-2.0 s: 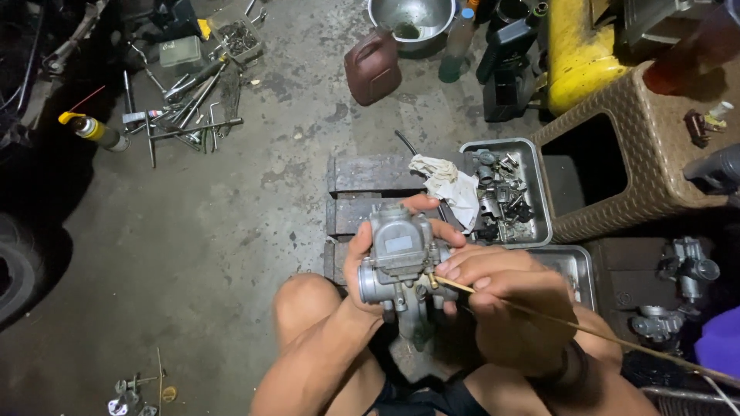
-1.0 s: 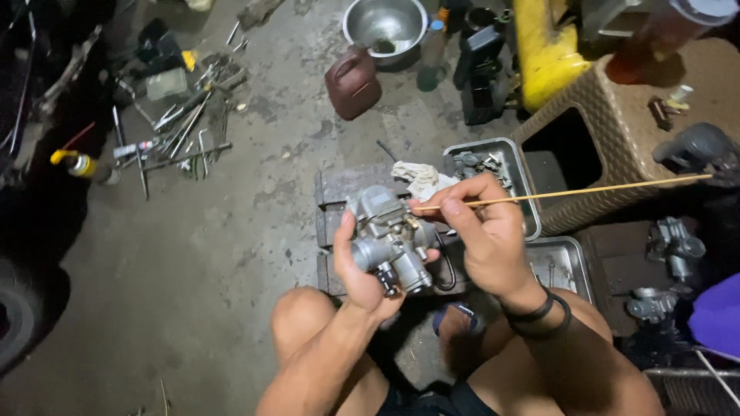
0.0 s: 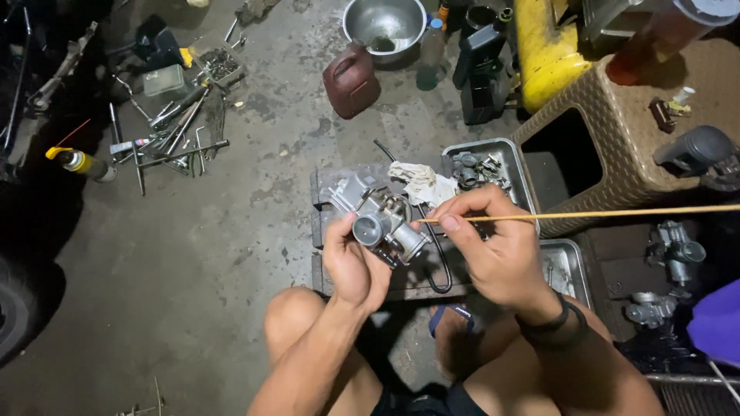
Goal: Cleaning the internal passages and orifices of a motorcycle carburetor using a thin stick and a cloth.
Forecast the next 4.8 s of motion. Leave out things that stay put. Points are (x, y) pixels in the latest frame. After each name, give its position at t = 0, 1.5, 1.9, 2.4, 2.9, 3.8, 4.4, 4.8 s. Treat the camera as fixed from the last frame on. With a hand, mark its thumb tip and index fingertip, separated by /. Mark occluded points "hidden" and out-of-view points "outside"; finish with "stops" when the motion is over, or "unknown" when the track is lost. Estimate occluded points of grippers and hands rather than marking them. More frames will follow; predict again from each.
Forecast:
silver metal carburetor: (377, 220) (352, 216) (359, 248) (346, 253) (328, 242) (350, 238) (341, 258) (355, 240)
long thin wooden stick: (578, 215) (434, 280) (465, 240) (484, 261) (475, 258) (487, 250) (488, 262) (490, 252)
left hand: (354, 207)/(384, 191) (335, 215)/(338, 203) (331, 265)/(332, 241) (320, 284)/(313, 253) (285, 261)/(318, 236) (309, 255)/(367, 244) (306, 255)/(379, 261) (312, 263)/(368, 252)
right hand: (441, 212)/(446, 218) (390, 203)/(381, 183) (381, 177)/(367, 181) (418, 171)/(391, 163) (378, 217)/(354, 194) (394, 200)/(386, 191) (386, 234)/(376, 219) (396, 213)/(389, 193)

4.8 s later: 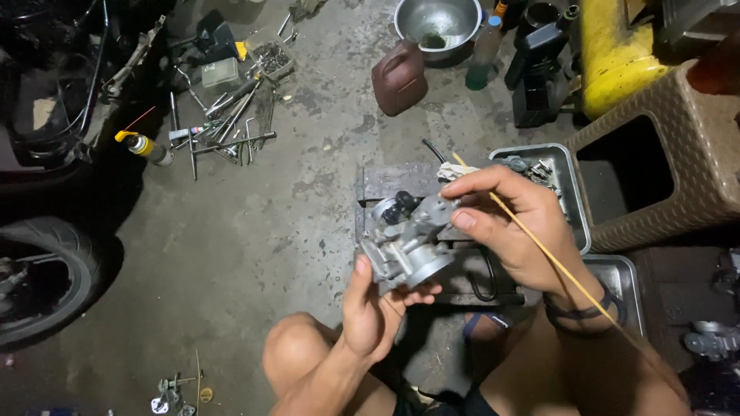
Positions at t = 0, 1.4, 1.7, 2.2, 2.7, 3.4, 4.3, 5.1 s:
silver metal carburetor: (408, 239) (389, 224) (393, 225) (395, 236) (411, 238) (422, 242) (411, 250) (405, 249)
long thin wooden stick: (557, 265) (529, 266) (533, 269) (533, 260) (534, 246) (529, 297) (543, 282) (530, 295)
left hand: (363, 259)/(417, 253) (402, 266)/(346, 231) (405, 275)/(351, 235) (411, 282)/(354, 247) (406, 295)/(417, 292) (414, 286)/(379, 231) (417, 305)/(386, 234) (412, 296)/(383, 227)
right hand: (457, 216)/(450, 195) (444, 205)/(431, 178) (445, 207)/(434, 180) (446, 205)/(432, 183) (444, 205)/(435, 176) (457, 215)/(467, 193) (473, 218)/(458, 197) (446, 229)/(439, 201)

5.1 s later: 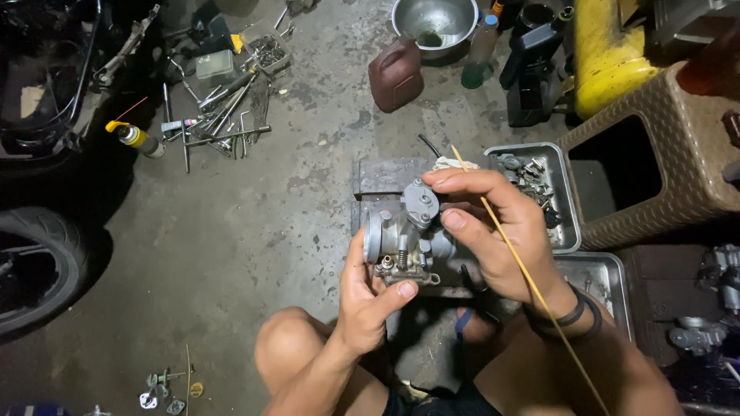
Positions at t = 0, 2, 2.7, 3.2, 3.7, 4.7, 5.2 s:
silver metal carburetor: (406, 237) (481, 177) (502, 168) (507, 173) (532, 165) (424, 157) (427, 159)
long thin wooden stick: (530, 280) (609, 211) (628, 203) (635, 212) (652, 212) (626, 203) (609, 216)
left hand: (411, 283)/(382, 217) (616, 105)/(629, 49) unknown
right hand: (448, 215)/(441, 188) (551, 123)/(517, 119) (556, 119)/(523, 113) (574, 122)/(541, 115) (583, 120)/(557, 112) (483, 167)/(482, 176) (472, 170)/(471, 179)

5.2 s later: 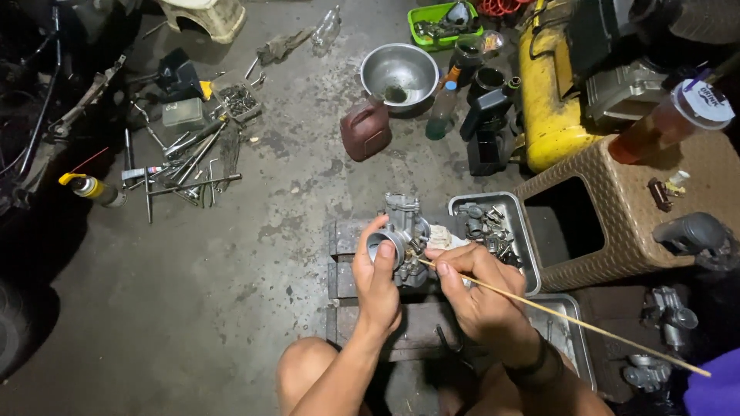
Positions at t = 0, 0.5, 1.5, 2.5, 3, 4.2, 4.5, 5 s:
long thin wooden stick: (564, 317) (537, 330) (549, 314) (531, 342) (554, 330) (548, 324) (544, 313) (544, 313)
left hand: (389, 244)/(388, 220) (394, 246)/(386, 223) (387, 250)/(376, 225) (380, 253)/(379, 229) (379, 257)/(378, 232) (375, 253)/(377, 230) (381, 251)/(383, 228) (385, 245)/(385, 223)
right hand: (444, 265)/(444, 272) (433, 267)/(434, 267) (438, 264)/(433, 265) (429, 272)/(431, 278) (436, 273)/(434, 281) (426, 273)/(426, 283) (428, 270)/(429, 279) (427, 266)/(425, 276)

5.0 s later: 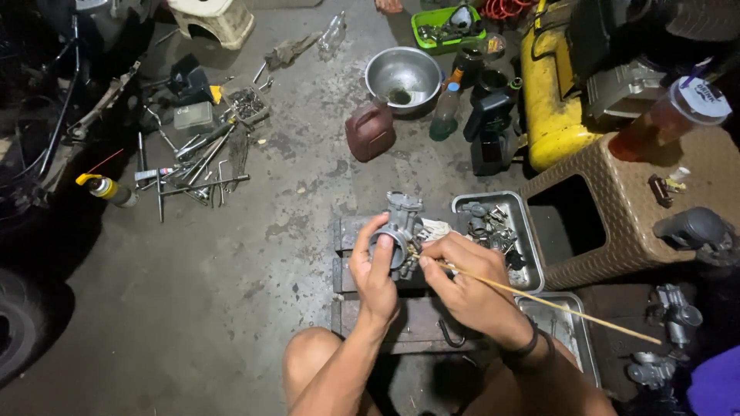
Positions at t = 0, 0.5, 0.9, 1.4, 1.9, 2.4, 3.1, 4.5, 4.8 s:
long thin wooden stick: (536, 298) (536, 300) (534, 306) (522, 302) (513, 311) (531, 292) (530, 294) (540, 282) (535, 282)
right hand: (426, 256)/(424, 265) (420, 256)/(422, 269) (418, 258)/(422, 269) (419, 263)/(420, 274) (415, 260)/(417, 270) (424, 256)/(428, 271) (424, 255)/(429, 267) stops

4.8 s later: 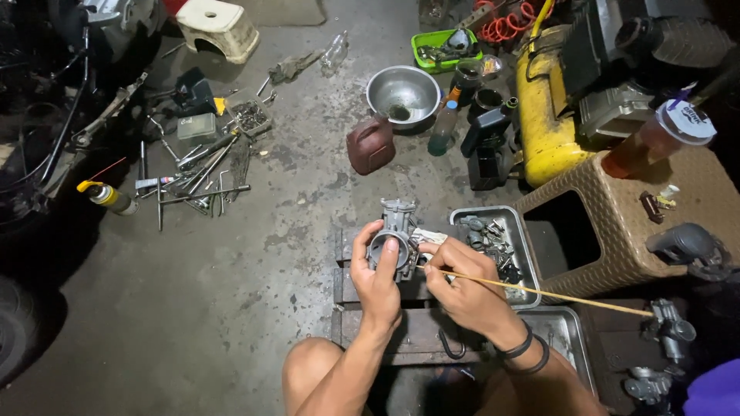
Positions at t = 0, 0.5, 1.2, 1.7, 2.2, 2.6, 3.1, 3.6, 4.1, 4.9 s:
long thin wooden stick: (534, 290) (527, 315) (527, 305) (548, 306) (539, 285) (535, 292) (537, 298) (535, 292) (556, 291) (559, 291)
left hand: (392, 242)/(379, 223) (391, 243)/(380, 226) (390, 242)/(382, 225) (371, 235)/(401, 227) (368, 238)/(395, 227) (374, 239)/(398, 229) (372, 241)/(393, 229) (371, 239)/(390, 231) (362, 237)/(394, 243) (368, 238)/(391, 242)

